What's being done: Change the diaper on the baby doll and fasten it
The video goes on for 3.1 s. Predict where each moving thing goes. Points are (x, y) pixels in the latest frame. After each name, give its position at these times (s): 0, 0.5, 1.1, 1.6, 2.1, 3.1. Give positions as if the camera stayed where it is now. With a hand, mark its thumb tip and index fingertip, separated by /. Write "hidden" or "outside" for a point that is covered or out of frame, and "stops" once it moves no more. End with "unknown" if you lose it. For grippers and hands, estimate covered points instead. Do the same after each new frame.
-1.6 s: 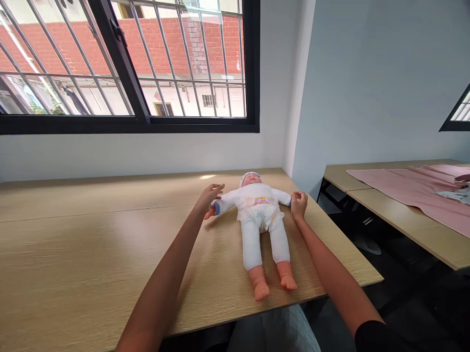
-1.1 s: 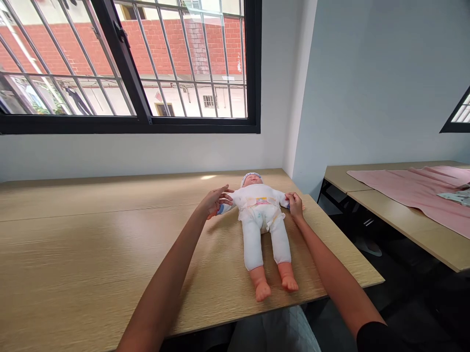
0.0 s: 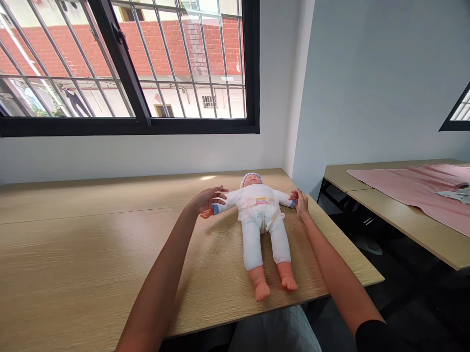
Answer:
left hand: (226, 189)/(227, 191) (222, 190)/(223, 190) (219, 196)/(214, 197) (218, 209)/(214, 208) (217, 206)/(213, 206) (211, 206)/(212, 203)
right hand: (296, 188)/(292, 193) (299, 187)/(294, 192) (299, 194)/(296, 194) (294, 199)/(291, 195) stops

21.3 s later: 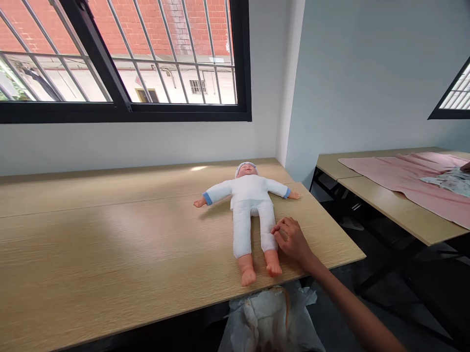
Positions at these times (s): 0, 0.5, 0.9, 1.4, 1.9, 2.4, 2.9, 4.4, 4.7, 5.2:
white diaper with colorful waistband: (268, 318) (268, 318) (264, 302) (258, 278) (257, 280) (256, 279) (256, 281) stops
right hand: (278, 232)/(274, 235) (275, 232)/(272, 236) (301, 246)/(295, 245) (279, 250)/(275, 237) (280, 237)/(279, 226) (282, 236)/(282, 224) (275, 244)/(276, 244) (271, 250)/(272, 253) stops

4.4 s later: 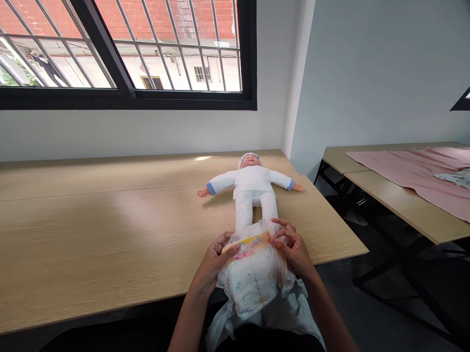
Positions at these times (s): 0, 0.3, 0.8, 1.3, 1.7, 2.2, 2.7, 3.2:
right hand: (272, 241)/(272, 243) (272, 239)/(273, 242) (274, 238)/(274, 241) (274, 238)/(275, 240) (275, 237)/(275, 240) (277, 236)/(276, 239) (278, 235)/(278, 237) (284, 230)/(285, 234)

